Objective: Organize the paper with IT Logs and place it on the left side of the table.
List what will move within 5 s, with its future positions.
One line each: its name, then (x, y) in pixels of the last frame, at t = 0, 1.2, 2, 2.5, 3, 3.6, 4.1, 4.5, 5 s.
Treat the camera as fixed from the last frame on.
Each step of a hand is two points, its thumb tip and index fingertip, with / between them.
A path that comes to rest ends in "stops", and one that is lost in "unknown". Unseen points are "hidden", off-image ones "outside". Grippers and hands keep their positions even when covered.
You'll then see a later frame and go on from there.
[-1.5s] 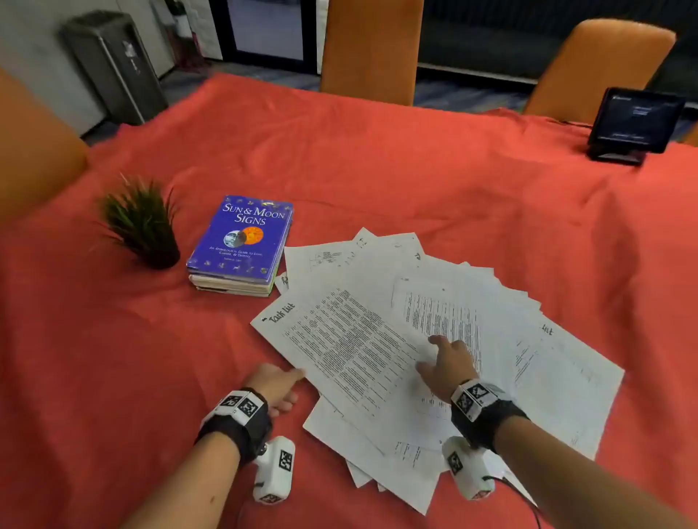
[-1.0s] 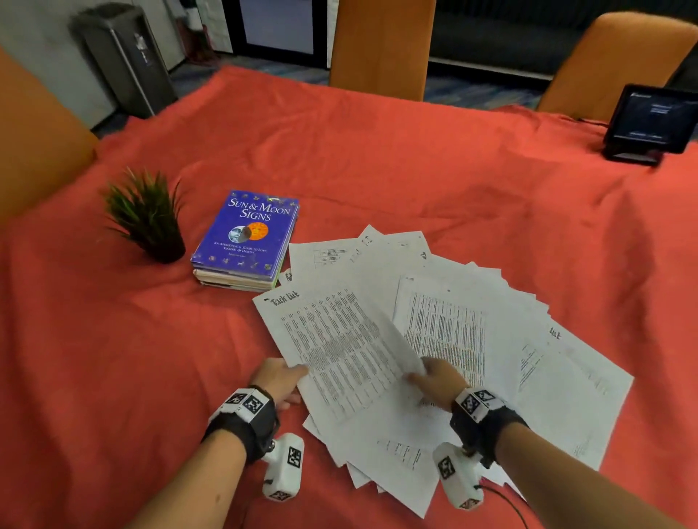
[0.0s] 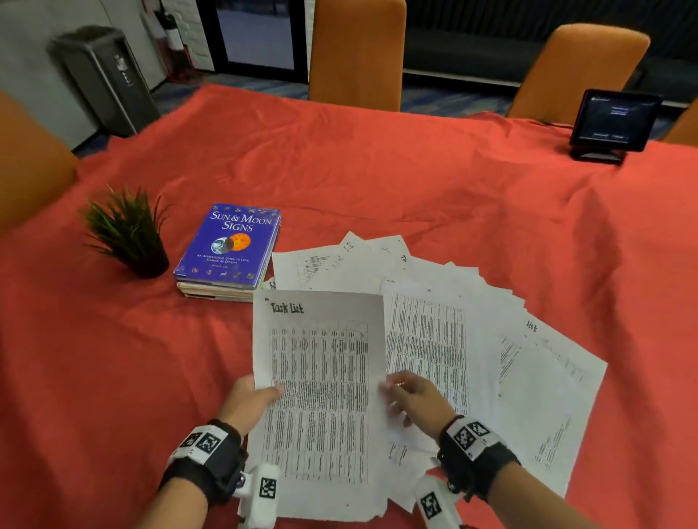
Task List sheet: (320, 398) (305, 399) (306, 381) (316, 374) (305, 381) (299, 385) (253, 335) (244, 327) (292, 376)
printed table sheet: (430, 351) (424, 358) (451, 350) (399, 367) hidden hidden hidden hidden hidden
I.T Logs papers: (369, 275) (369, 275) (369, 275) (369, 275) (369, 275) (403, 301) (394, 286) (426, 209) (392, 313)
left hand: (283, 391)/(284, 383) (268, 400)/(270, 389) (267, 383)/(271, 368) (282, 362)/(282, 357) (264, 373)/(264, 367) (260, 382)/(259, 371) (218, 330)/(183, 282) (205, 333)/(174, 291) (246, 378)/(257, 346)
right hand: (381, 385)/(383, 389) (436, 403)/(471, 392) (453, 391)/(477, 391) (387, 404)/(390, 408) (408, 367)/(418, 366) (437, 360)/(440, 349) (438, 290)/(434, 285) (527, 250)/(522, 257) (447, 382)/(440, 370)

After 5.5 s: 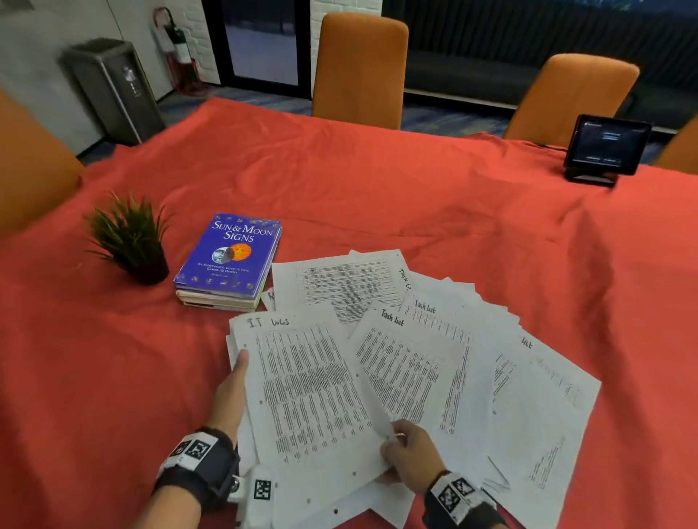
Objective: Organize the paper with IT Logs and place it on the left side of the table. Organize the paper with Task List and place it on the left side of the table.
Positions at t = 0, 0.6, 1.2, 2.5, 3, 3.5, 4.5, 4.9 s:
I.T Logs papers: (311, 393) (343, 316) (358, 311) (235, 385) (171, 412) stops
Task List papers: (398, 376) (398, 376) (398, 376) (398, 376) (398, 376) (398, 376) (378, 391) (396, 380)
left hand: (254, 352)/(266, 362) (295, 310)/(265, 259) (295, 306)/(285, 271) (190, 368)/(197, 362) (123, 407)/(138, 395) (126, 398)/(112, 378) (306, 427)/(306, 429) (327, 423)/(328, 421)
right hand: (387, 448)/(381, 439) (403, 294)/(402, 281) (415, 310)/(424, 291) (305, 376)/(301, 366) (245, 404)/(254, 381) (285, 396)/(287, 384) (411, 403)/(436, 397) (429, 401)/(450, 401)

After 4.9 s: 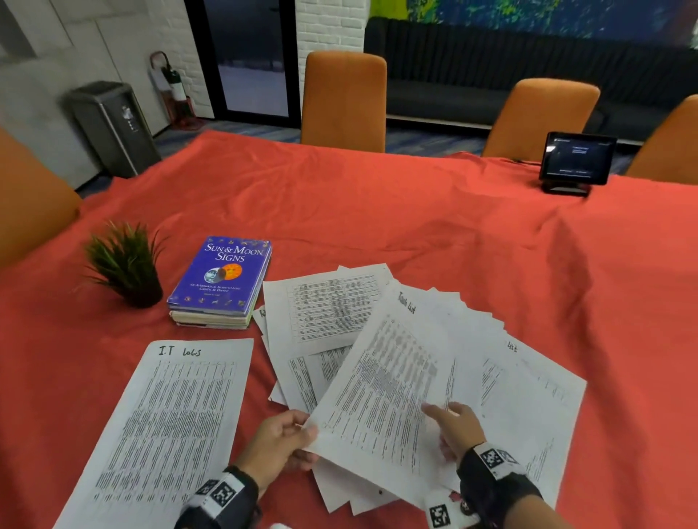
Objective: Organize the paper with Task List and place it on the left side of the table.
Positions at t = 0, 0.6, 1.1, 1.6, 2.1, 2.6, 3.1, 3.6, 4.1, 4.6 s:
Task List papers: (384, 387) (344, 407) (330, 421) (327, 421) (314, 412) (303, 395) (280, 399) (248, 393) (258, 382) (290, 395)
Task List sheet: (458, 365) (458, 365) (425, 375) (427, 372) (429, 367) (375, 368) hidden hidden hidden hidden
Task List sheet: (327, 307) (327, 307) (327, 307) (327, 307) (327, 307) (327, 307) (327, 307) (340, 303) (369, 330) (398, 377)
left hand: (317, 431)/(318, 430) (307, 429)/(311, 418) (288, 436)/(287, 428) (290, 438)/(287, 431) (280, 426)/(277, 425) (275, 409)/(276, 406) (244, 424)/(239, 410) (220, 425)/(215, 413) (227, 404)/(226, 407) (257, 404)/(257, 407)
right hand: (418, 407)/(440, 407) (395, 416)/(394, 411) (443, 431)/(480, 406) (447, 425)/(471, 414) (473, 413)/(466, 403) (382, 407)/(369, 404) (366, 360)/(360, 365) (349, 337)/(357, 340) (394, 346)/(396, 349) (424, 379)/(418, 382)

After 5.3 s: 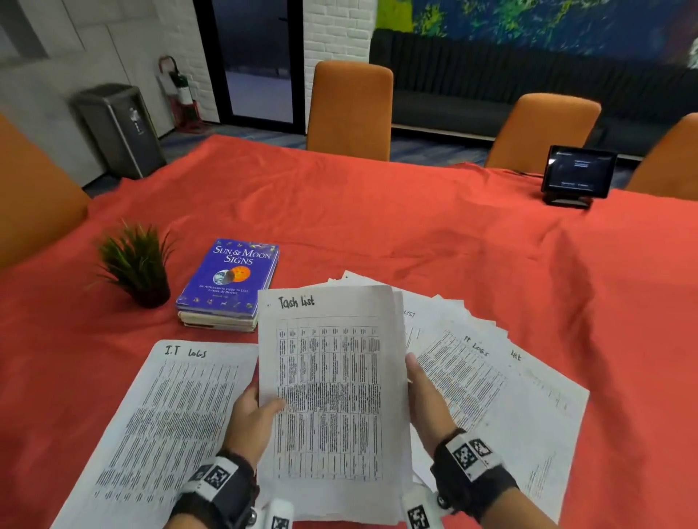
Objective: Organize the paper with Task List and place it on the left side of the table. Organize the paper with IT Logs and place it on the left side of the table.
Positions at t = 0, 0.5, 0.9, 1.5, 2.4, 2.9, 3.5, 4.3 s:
Task List papers: (330, 400) (343, 352) (339, 369) (334, 369) (168, 437) (163, 434) (173, 436) (185, 429)
left hand: (286, 402)/(289, 379) (287, 354)/(274, 318) (285, 369)/(290, 343) (274, 385)/(285, 365) (99, 437)/(118, 427) (103, 429)/(117, 422) (117, 429)/(128, 410) (176, 403)/(181, 387)
right hand: (404, 357)/(375, 367) (405, 348)/(400, 333) (393, 371)/(383, 358) (388, 378)/(375, 362) (218, 430)/(226, 424) (228, 422)/(236, 414) (230, 440)/(237, 429) (264, 432)/(262, 441)

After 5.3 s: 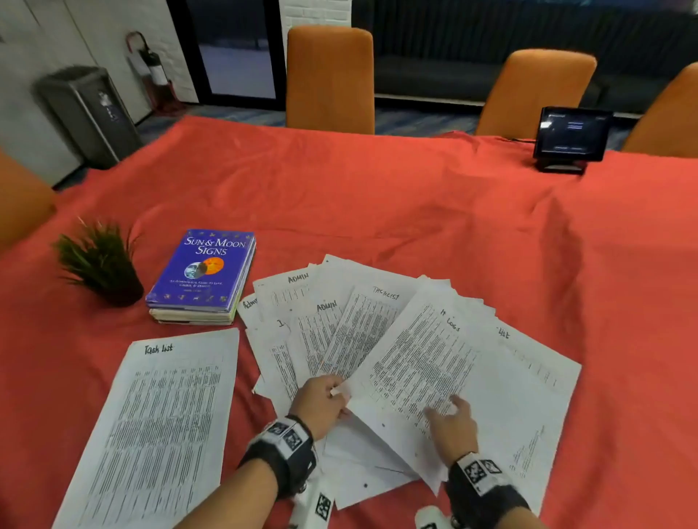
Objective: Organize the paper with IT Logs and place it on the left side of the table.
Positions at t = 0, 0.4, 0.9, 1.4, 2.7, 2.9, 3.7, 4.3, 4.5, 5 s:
IT Logs papers: (423, 371) (427, 362) (447, 369) (386, 382) (358, 400) (350, 389) (326, 398) (332, 380) (339, 378) (334, 356)
TASKLIST sheet: (362, 329) (362, 329) (359, 337) (382, 295) (354, 294) (350, 294) (337, 299) (332, 273) (351, 260) (357, 233)
Task List sheet: hidden hidden hidden hidden (387, 328) (391, 336) (407, 371) (417, 359) hidden hidden
left hand: (344, 396)/(347, 387) (345, 408)/(351, 402) (318, 383)/(308, 361) (334, 399)/(331, 392) (321, 395)/(310, 381) (313, 386)/(290, 372) (286, 393)/(284, 379) (294, 384)/(288, 375) (300, 370)/(285, 364) (289, 358)/(276, 317)
right hand: (423, 411)/(447, 399) (442, 396)/(438, 396) (475, 399)/(473, 402) (421, 402)/(418, 404) (408, 387)/(406, 383) (398, 394)/(391, 383) (425, 409)/(428, 401) (432, 377)/(424, 380) (409, 386)/(398, 376) (387, 346)/(385, 341)

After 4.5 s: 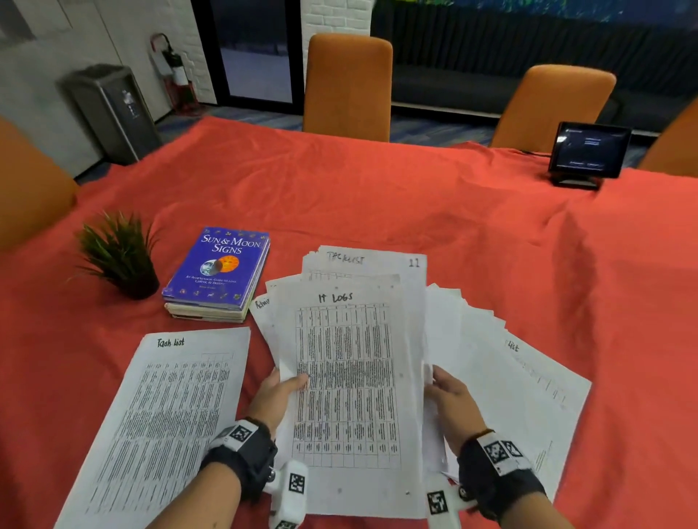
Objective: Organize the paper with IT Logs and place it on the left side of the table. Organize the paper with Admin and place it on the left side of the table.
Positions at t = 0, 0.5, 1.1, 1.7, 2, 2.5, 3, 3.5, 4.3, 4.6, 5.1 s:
IT Logs papers: (347, 382) (343, 360) (347, 347) (335, 349) (341, 328) (348, 345) (359, 345) (265, 386) (164, 425) (167, 428) (172, 423)
TASKLIST sheet: (365, 265) (373, 239) (367, 244) hidden hidden hidden hidden hidden hidden hidden hidden
left hand: (311, 371)/(295, 365) (301, 358)/(292, 317) (299, 331)/(285, 296) (291, 339)/(270, 306) (281, 303)/(265, 275) (301, 346)/(287, 313) (302, 358)/(302, 335) (203, 390)/(210, 373) (94, 433)/(106, 421) (98, 435)/(96, 420) (155, 410)/(151, 391)
right hand: (419, 393)/(408, 382) (400, 351)/(398, 346) (404, 335)/(401, 317) (388, 321)/(400, 295) (408, 288)/(400, 278) (397, 337)/(393, 323) (404, 355)/(396, 340) (317, 386)/(313, 374) (216, 409)/(218, 402) (219, 415)/(233, 398) (254, 397)/(271, 370)

